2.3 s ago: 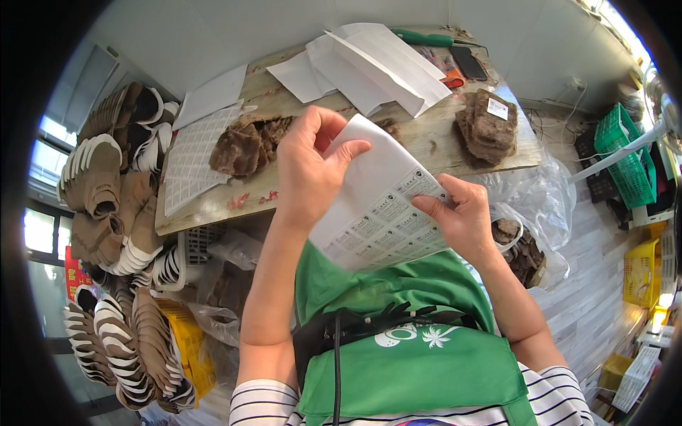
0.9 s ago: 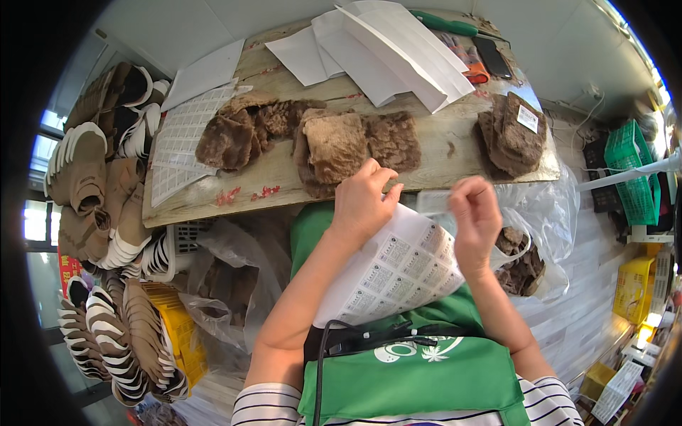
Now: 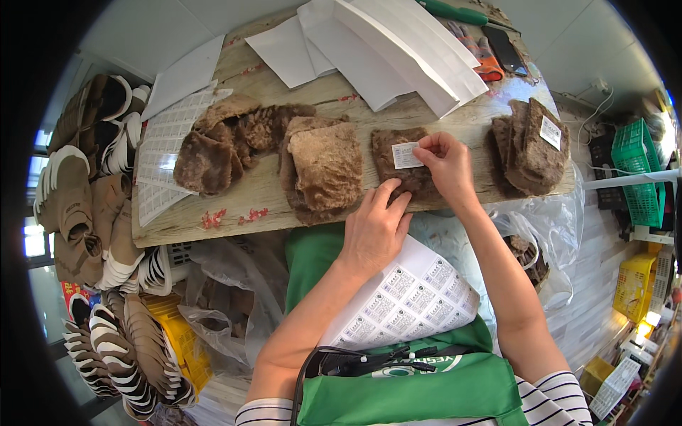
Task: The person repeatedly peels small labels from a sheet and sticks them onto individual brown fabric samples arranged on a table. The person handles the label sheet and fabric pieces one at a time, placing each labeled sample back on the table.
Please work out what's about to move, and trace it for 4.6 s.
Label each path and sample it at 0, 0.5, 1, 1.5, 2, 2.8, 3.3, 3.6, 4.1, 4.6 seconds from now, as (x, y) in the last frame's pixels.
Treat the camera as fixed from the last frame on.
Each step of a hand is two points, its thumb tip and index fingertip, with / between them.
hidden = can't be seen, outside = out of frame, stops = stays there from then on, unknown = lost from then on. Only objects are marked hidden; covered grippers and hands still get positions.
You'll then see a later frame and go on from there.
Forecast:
white printed label sheet: (400, 293) (400, 293) (400, 293) (406, 302) (380, 296) (380, 290) (384, 289) (385, 288) (386, 297) (393, 280)
brown furry fabric piece: (405, 165) (405, 165) (405, 164) (545, 124) (541, 141) stops
brown furry fabric piece: (326, 165) (326, 165) (326, 165) (326, 165) (328, 156) (429, 163) stops
small white label: (407, 155) (405, 155) (401, 158) (544, 116) (550, 126) stops
left hand: (406, 219)/(408, 196) (412, 210)/(403, 168) (412, 200)/(392, 162) (411, 206)/(400, 210) (374, 214)/(354, 236) (395, 201)/(370, 205) (417, 208)/(398, 216) (417, 202)/(401, 210) (415, 194)/(408, 199) (417, 203)/(417, 187)
right hand: (415, 150)/(418, 148) (413, 151)/(420, 147) (405, 153)/(435, 137) (554, 116)/(560, 121) (351, 158)/(372, 152) (420, 245)/(417, 227) (421, 241)/(421, 231) (419, 241)/(421, 230) (420, 244)/(424, 239) (482, 194)/(487, 193)

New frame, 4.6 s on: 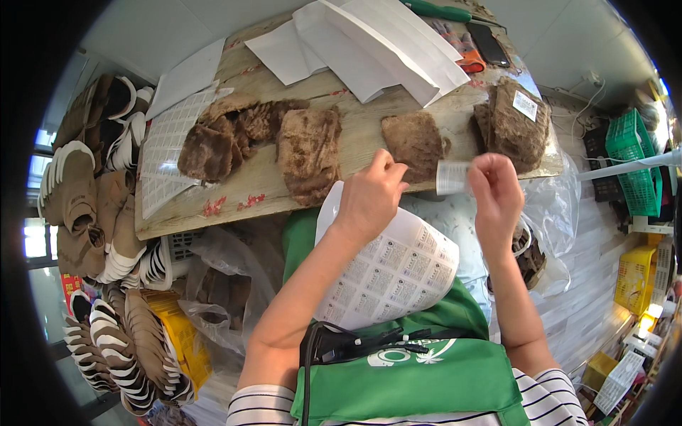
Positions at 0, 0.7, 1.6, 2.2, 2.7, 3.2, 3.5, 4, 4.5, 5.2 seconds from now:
white printed label sheet: (384, 261) (386, 256) (386, 256) (350, 256) (338, 258) (338, 258) (342, 257) (360, 260) (367, 260) (379, 257)
brown furry fabric piece: (412, 145) (412, 145) (408, 147) (526, 118) stops
brown furry fabric piece: (309, 149) (309, 149) (309, 149) (309, 149) (323, 143) (376, 133) (427, 160) stops
small white label: (454, 178) (415, 144) (407, 142) (535, 113) stops
left hand: (404, 185)/(403, 170) (409, 185)/(407, 159) (416, 183)/(404, 146) (332, 178)/(322, 193) (325, 180)/(297, 153) (323, 179)/(300, 159) (325, 169)/(318, 175) (386, 193)/(382, 191) (399, 193)/(395, 183) (422, 203)/(430, 183)
right hand: (464, 172)/(468, 171) (424, 140)/(428, 135) (415, 139)/(436, 134) (528, 108)/(544, 99) (341, 133)/(366, 123) (406, 133)/(414, 125) (419, 190)/(427, 159) (399, 225)/(395, 210) (409, 225)/(411, 220) (447, 141)/(448, 138)

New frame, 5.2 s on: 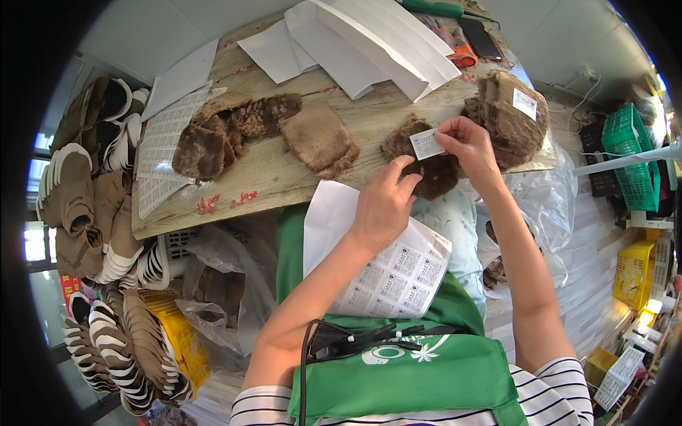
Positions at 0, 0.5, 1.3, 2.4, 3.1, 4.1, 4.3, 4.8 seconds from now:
white printed label sheet: (373, 256) (373, 256) (373, 256) (364, 256) (356, 256) (353, 249) (359, 249) (354, 252)
brown furry fabric piece: (422, 158) (422, 158) (412, 155) (524, 111) stops
small white label: (427, 144) (417, 148) (414, 151) (534, 96) stops
left hand: (412, 198)/(420, 178) (398, 188)/(403, 179) (397, 187)/(406, 163) (389, 179)/(383, 177) (400, 187)/(399, 186) (387, 187)/(382, 185) (393, 189)/(388, 187) (395, 195)/(390, 194)
right hand: (436, 135)/(437, 132) (424, 139)/(426, 136) (418, 147)/(425, 137) (552, 92)/(562, 85) (416, 214)/(411, 202) (609, 158)/(633, 136) unknown

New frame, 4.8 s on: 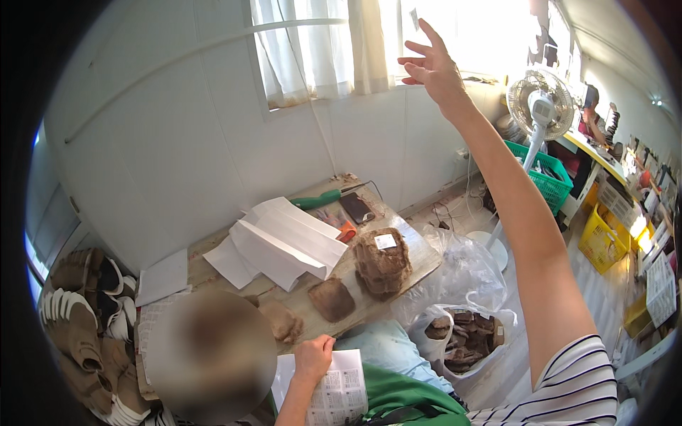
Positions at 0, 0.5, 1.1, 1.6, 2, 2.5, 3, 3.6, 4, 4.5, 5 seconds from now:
white printed label sheet: (323, 386) (327, 391) (321, 380) (321, 380) (321, 380) (321, 380) (321, 380) (300, 392) (298, 394) (300, 392) (310, 378)
dark brown fabric piece: (331, 299) (331, 299) (331, 299) (331, 299) (331, 299) (331, 307) (326, 294) (386, 246) stops
light brown fabric piece: (281, 321) (281, 321) (281, 321) (281, 321) (281, 321) (281, 321) (281, 321) (281, 321) (284, 315) (303, 311) (302, 316)
small white label: (415, 18) (380, 161) (347, 296) (335, 303) (333, 304) (333, 304) (330, 297) (383, 239) stops
left hand: (334, 341)/(331, 342) (338, 342)/(336, 343) (341, 332)/(335, 318) (341, 337)/(337, 327) (340, 333)/(331, 314) (343, 333)/(329, 312) (337, 333)/(327, 322) (294, 340)/(288, 353) (293, 344)/(287, 355) (297, 339)/(289, 351) (270, 338)/(256, 333)
right hand: (407, 61)/(421, 23) (614, 140)/(608, 97) (352, 293)/(353, 285) (338, 299)/(340, 295) (337, 301)/(340, 295) (335, 302)/(347, 283) (334, 290)/(345, 280) (322, 287)/(320, 279) (297, 317)/(293, 300) (317, 305)/(316, 302) (328, 349)/(322, 342)

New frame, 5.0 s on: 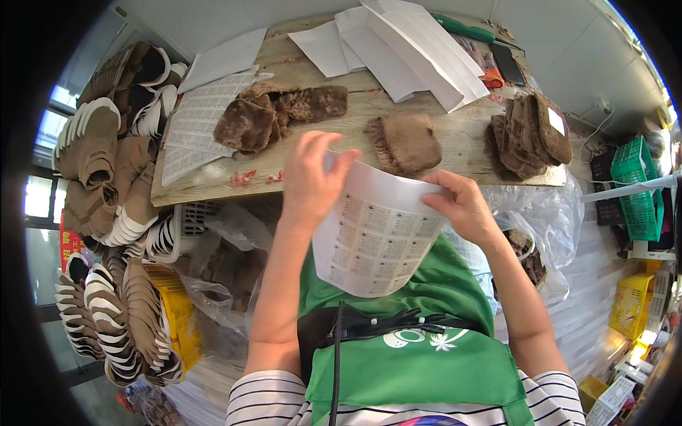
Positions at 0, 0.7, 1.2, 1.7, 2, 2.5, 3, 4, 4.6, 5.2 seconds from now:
white printed label sheet: (375, 226) (384, 216) (352, 208) (346, 225) (365, 233) (377, 260) (385, 251) (402, 255) stops
light brown fabric piece: (411, 142) (411, 142) (411, 142) (411, 142) (411, 142) (411, 142) (411, 142) (411, 142) (410, 142) (476, 113)
small white label: hidden hidden hidden hidden hidden hidden hidden (409, 138) (408, 138) (477, 108)
left hand: (352, 152)/(335, 137) (334, 165)/(326, 152) (328, 204)/(325, 180) (336, 204)/(327, 179) (376, 179)/(351, 151) (395, 165)/(369, 175) (403, 168)/(394, 166) (405, 171)/(404, 146) (403, 173)/(403, 151) (402, 175)/(389, 152)
right hand: (422, 201)/(418, 187) (441, 200)/(434, 194) (433, 202)/(441, 166) (362, 258)/(372, 200) (377, 226)/(376, 214) (393, 198)/(395, 180) (428, 188)/(435, 186) (416, 138)/(418, 133) (412, 138)/(433, 126) (493, 100)/(504, 92)

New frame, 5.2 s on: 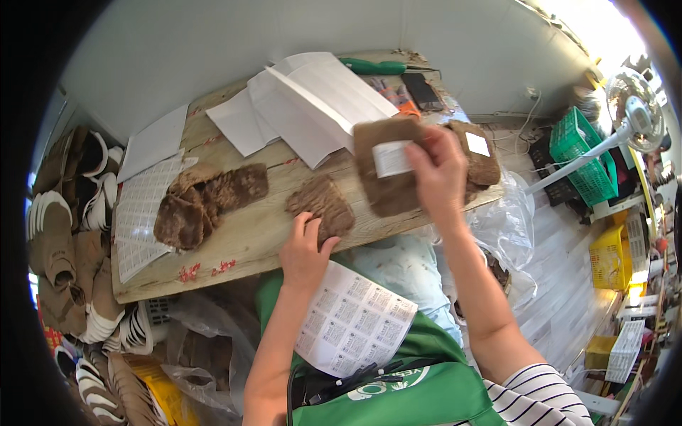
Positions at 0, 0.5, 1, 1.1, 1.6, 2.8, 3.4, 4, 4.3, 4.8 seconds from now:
white printed label sheet: (352, 319) (344, 316) (332, 310) stops
light brown fabric piece: (392, 166) (468, 153) (468, 153) (468, 153) (468, 153) (468, 153) (468, 153) (468, 153) (468, 153) hidden
brown rippled furry fabric piece: (322, 207) (322, 207) (322, 207) (322, 207) (322, 207) (322, 207) (322, 207) (322, 207) (325, 210) (443, 136)
small white label: (393, 159) (469, 141) (469, 141) (469, 141) (469, 141) (469, 141) (469, 141) (469, 141) (469, 141) hidden
small white label: hidden hidden hidden hidden hidden (342, 229) (323, 203) (321, 204) (322, 203) (446, 127)
left hand: (336, 239)/(319, 220) (323, 223)/(310, 226) (328, 239)/(322, 245) (326, 237)/(321, 240) (323, 236)/(320, 237) (325, 244)/(322, 235) (330, 237)/(324, 222) (330, 237)/(325, 222) (330, 236)/(326, 221) (323, 236)/(319, 238)
right hand: (408, 145)/(419, 133) (384, 246)/(379, 226) (343, 272)/(338, 256) (342, 271)/(337, 257) (338, 272)/(334, 259) (358, 224)/(361, 225) (332, 197)/(334, 190) (326, 204)/(337, 186) (328, 199)/(345, 181) (453, 120)/(460, 102)

